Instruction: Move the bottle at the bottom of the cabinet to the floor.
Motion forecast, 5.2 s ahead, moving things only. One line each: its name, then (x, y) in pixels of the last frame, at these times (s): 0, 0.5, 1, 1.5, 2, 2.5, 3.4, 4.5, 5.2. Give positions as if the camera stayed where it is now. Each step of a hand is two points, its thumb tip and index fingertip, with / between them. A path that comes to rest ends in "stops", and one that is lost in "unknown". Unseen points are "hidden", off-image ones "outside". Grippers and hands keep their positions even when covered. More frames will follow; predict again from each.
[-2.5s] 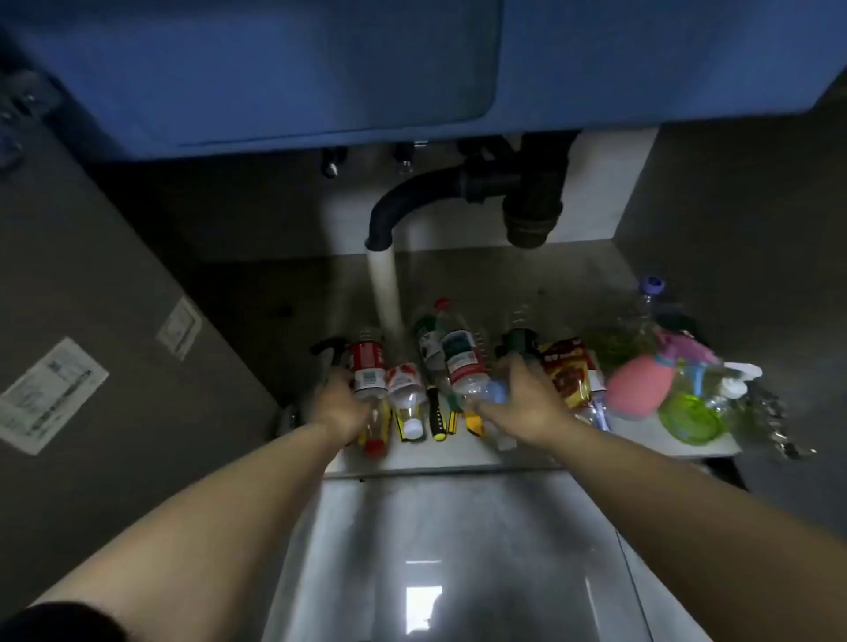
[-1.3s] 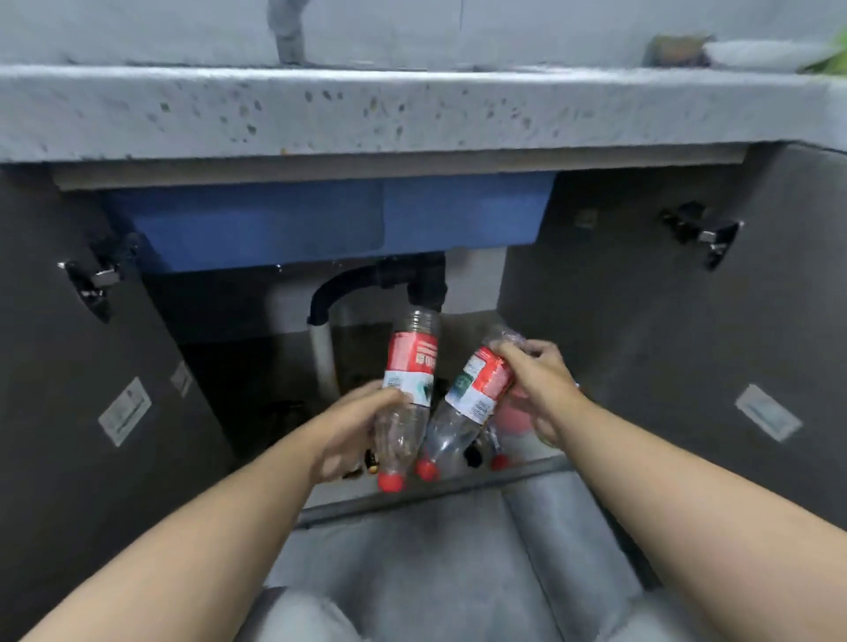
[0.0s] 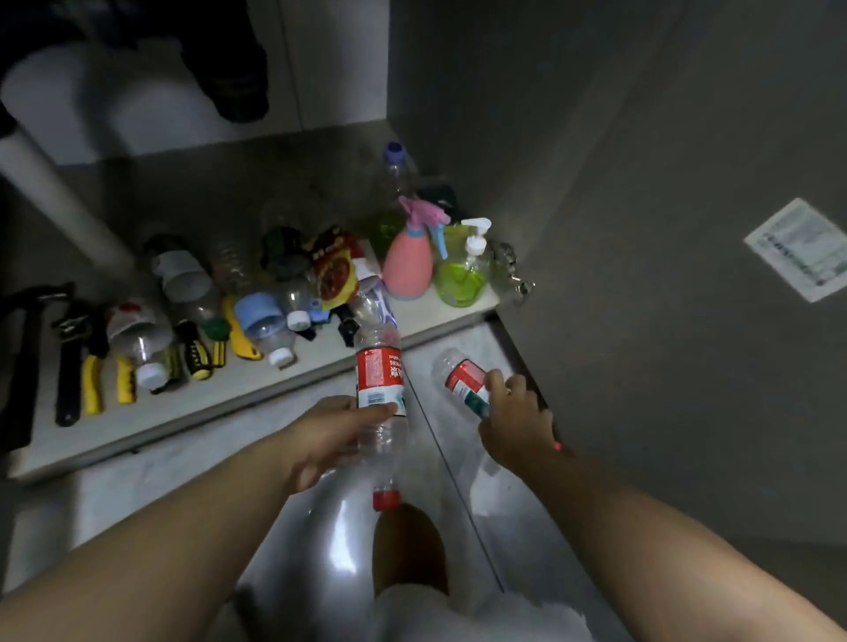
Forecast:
clear bottle with red label and red cap: (381, 404) (395, 416) (400, 413) (468, 390) (481, 364) stops
clear bottle with red label and red cap: (479, 394) (495, 359) (504, 352) stops
clear bottle with red label and red cap: (368, 278) (368, 278) (368, 278) (368, 278) (368, 278) (368, 278) (360, 267) (459, 395) (453, 375)
white-capped bottle with white and red label: (138, 331) (138, 331) (138, 331) (138, 331) (138, 331) (138, 331) (129, 323) (400, 442) (432, 407)
left hand: (395, 410)/(389, 405) (407, 420)/(404, 421) (411, 420)/(408, 417) (405, 420)/(409, 416) (380, 420)/(385, 417) (222, 346)/(231, 337) (154, 333)/(132, 330) (421, 461)/(399, 440) (437, 447)/(436, 402)
right hand: (480, 423)/(492, 378) (500, 404)/(494, 360) (447, 395)/(445, 383) (475, 427)/(465, 385) (472, 407)/(476, 367) (362, 325)/(387, 289) (349, 306)/(379, 295) (458, 438)/(481, 407) (458, 436)/(457, 386)

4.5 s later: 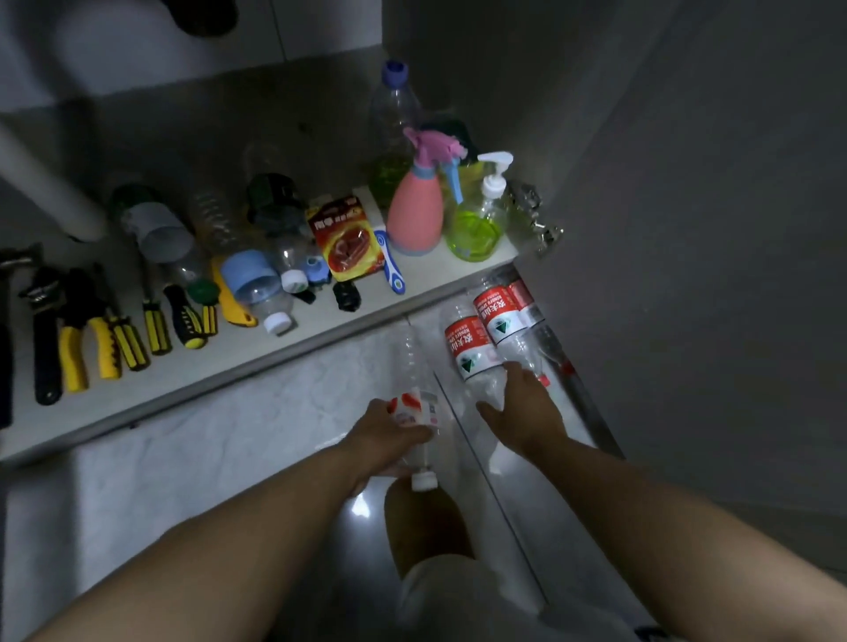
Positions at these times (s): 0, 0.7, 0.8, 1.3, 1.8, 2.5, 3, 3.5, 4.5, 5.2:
clear bottle with red label and red cap: (476, 359) (469, 336) (468, 337) (466, 335) (431, 354) stops
white-capped bottle with white and red label: (414, 412) (447, 372) (446, 372) (443, 360) (435, 363) stops
clear bottle with blue label: (244, 265) (244, 265) (244, 265) (244, 265) (244, 265) (239, 242) (282, 305) (370, 429) (375, 392) (382, 405)
clear bottle with dark green label: (277, 206) (277, 206) (277, 206) (277, 206) (277, 206) (266, 204) (345, 271) (407, 378) (398, 362) (414, 391)
red and yellow blister pack: (345, 238) (345, 238) (345, 238) (345, 238) (345, 238) (345, 238) (345, 238) (345, 238) (345, 238) (322, 234)
left hand: (438, 431)/(412, 408) (453, 414)/(451, 366) (457, 415)/(458, 372) (449, 381)/(440, 343) (253, 298)/(269, 296) (267, 233)/(206, 199) (279, 301)/(251, 255) (374, 426)/(348, 407) (364, 417)/(362, 384) (182, 256)/(135, 244)
right hand: (476, 404)/(500, 370) (475, 402)/(473, 348) (478, 404)/(473, 349) (472, 401)/(467, 345) (351, 313)/(341, 286) (251, 224)/(298, 199) (350, 313)/(364, 285) (402, 415)/(429, 375) (410, 416)/(397, 377) (327, 271)/(349, 234)

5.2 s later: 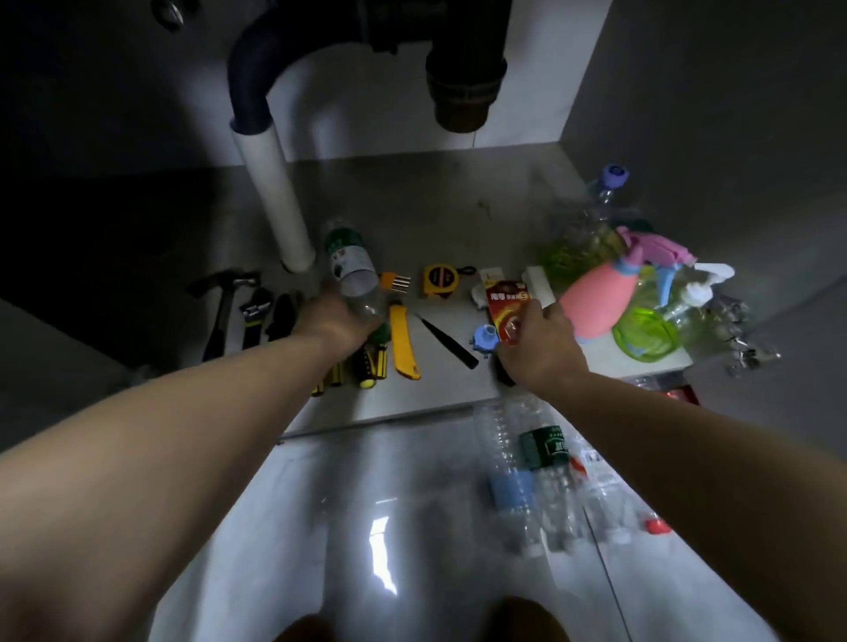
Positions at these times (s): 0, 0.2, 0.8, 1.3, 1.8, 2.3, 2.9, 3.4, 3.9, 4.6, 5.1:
green-capped bottle with green and white label: (352, 267) (352, 265) (372, 266) (478, 309) (673, 422) (678, 452) (672, 443) (721, 583) stops
red and yellow blister pack: (508, 310) (508, 306) (530, 339) (565, 459) (573, 464) stops
pump bottle of green soap: (654, 324) (654, 324) (654, 324) (654, 324) (654, 324) (654, 324) (654, 324) (655, 323) (655, 370) (509, 367) (547, 392)
pink spray bottle: (602, 295) (602, 295) (602, 295) (602, 295) (602, 295) (602, 295) (602, 295) (602, 295) (602, 295) (598, 302) (666, 476)
left hand: (385, 306)/(344, 287) (389, 293)/(325, 268) (378, 301)/(348, 297) (453, 355)/(450, 351) (641, 516)/(626, 473) (582, 468)/(588, 479) (561, 457)/(567, 462) (609, 389)/(608, 387) (642, 426)/(614, 338) (559, 378)/(518, 322) (626, 441)/(585, 361)
right hand: (504, 345)/(528, 313) (508, 328)/(530, 297) (524, 362)/(544, 333) (567, 475)/(580, 450) (653, 455)/(671, 436) (679, 487)/(716, 452) (662, 460)/(705, 425) (723, 288)/(720, 269) (726, 310)/(730, 314) (634, 255)/(655, 238) (753, 426)/(767, 446)

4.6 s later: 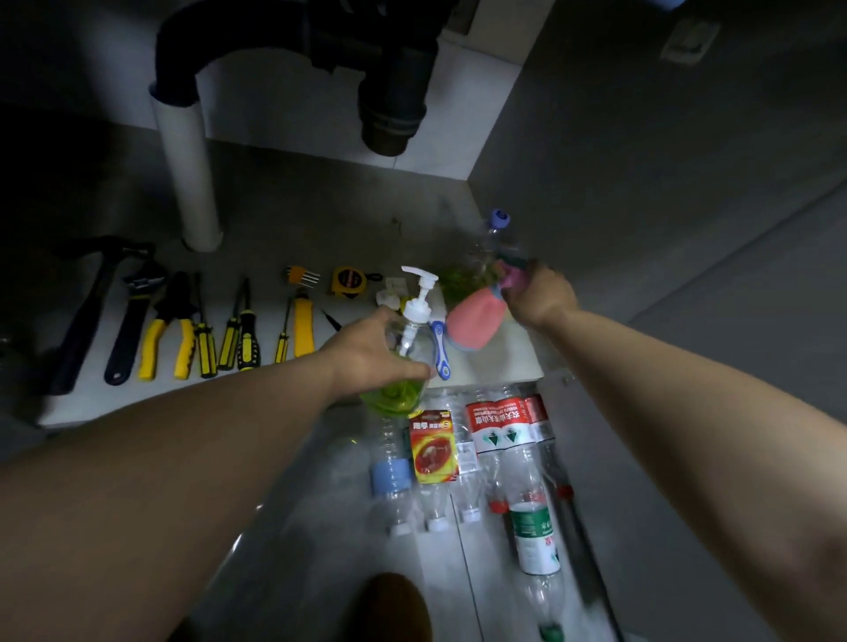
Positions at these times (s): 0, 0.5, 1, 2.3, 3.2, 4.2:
green-capped bottle with green and white label: (536, 549) (536, 549) (536, 549) (502, 451) (504, 456) (516, 447)
pump bottle of green soap: (401, 364) (434, 390) (461, 471) (430, 437) (401, 437) (416, 455)
pink spray bottle: (478, 316) (507, 452) (503, 589) (486, 575) stops
left hand: (437, 369)/(412, 322) (480, 420)/(459, 359) (504, 514)/(506, 439) (458, 461)/(445, 403) (427, 459)/(419, 396) (439, 485)/(433, 411)
right hand: (505, 282)/(523, 271) (564, 412)/(570, 426) (534, 589)/(535, 575) (512, 497)/(520, 441) (534, 476)/(488, 435) (516, 456)/(530, 409)

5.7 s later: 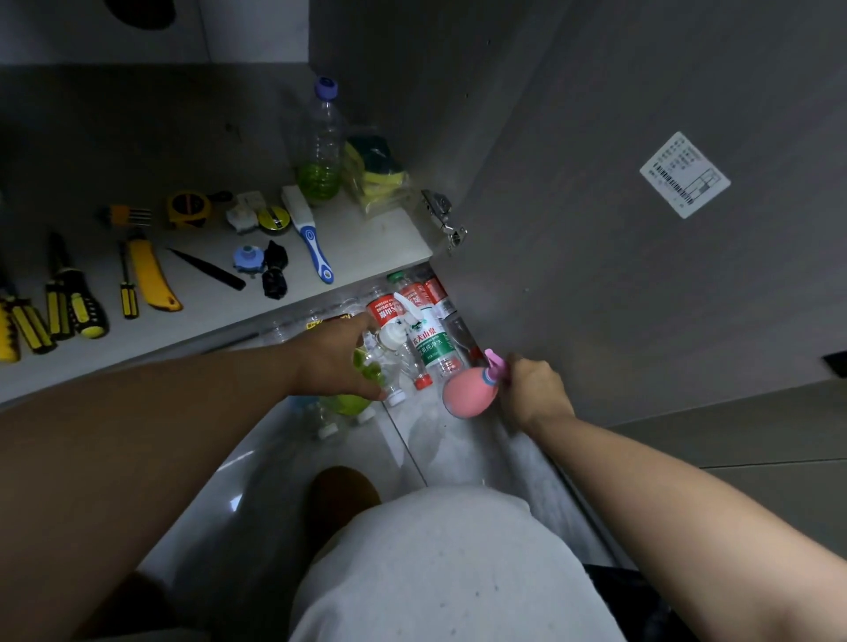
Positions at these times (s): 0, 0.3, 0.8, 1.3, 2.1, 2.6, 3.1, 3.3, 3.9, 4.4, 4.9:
pump bottle of green soap: (371, 371) (384, 368) (399, 379) (433, 422) stops
purple-capped bottle of green liquid: (322, 143) (322, 143) (322, 143) (322, 143) (322, 143) (324, 144) (383, 260) (396, 366) (396, 426) (396, 412) (396, 412)
bagged yellow and green sponges: (376, 169) (376, 169) (376, 169) (376, 169) (376, 169) (376, 169) (376, 169) (376, 169) (376, 169) (376, 169) (358, 167)
left hand: (391, 393)/(385, 326) (403, 398)/(399, 330) (416, 416)/(419, 331) (355, 359)/(351, 350) (271, 239)/(277, 239) (263, 238)/(268, 238) (289, 262)/(302, 262) (301, 291)/(317, 289) (298, 315)/(311, 308) (276, 275)/(289, 274) (228, 240)/(242, 237)
right hand: (505, 369)/(516, 373) (477, 360)/(492, 341) (432, 339)/(443, 353) (452, 403)/(452, 407) (368, 214)/(389, 174) (327, 98)/(332, 91) (396, 229)/(402, 221) (413, 341)/(411, 325) (419, 426)/(407, 410) (381, 299)/(379, 276) (341, 205)/(377, 141)

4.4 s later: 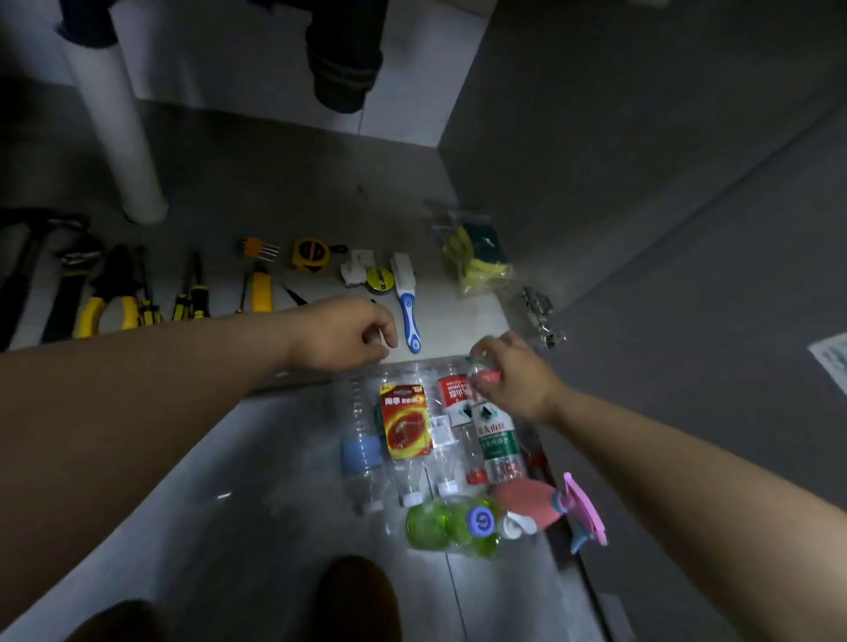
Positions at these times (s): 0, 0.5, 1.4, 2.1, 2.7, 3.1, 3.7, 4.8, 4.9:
bagged yellow and green sponges: (478, 254) (467, 251) (471, 171) (294, 171) (339, 167) (297, 142) (623, 389) (531, 590) (534, 596)
left hand: (389, 347)/(398, 347) (348, 298)/(362, 299) (525, 195)/(456, 178) (292, 108)/(236, 131) (304, 87)/(340, 129) (410, 127)/(254, 72) (751, 437)/(571, 296) (413, 476)/(422, 473) (410, 469)/(422, 465)
right hand: (471, 389)/(473, 364) (443, 282)/(491, 232) (462, 213)/(480, 180) (502, 85)/(400, 20) (391, 196)/outside (257, 283)/outside (641, 414)/(604, 377) (528, 581)/(528, 612) (541, 591)/(569, 634)

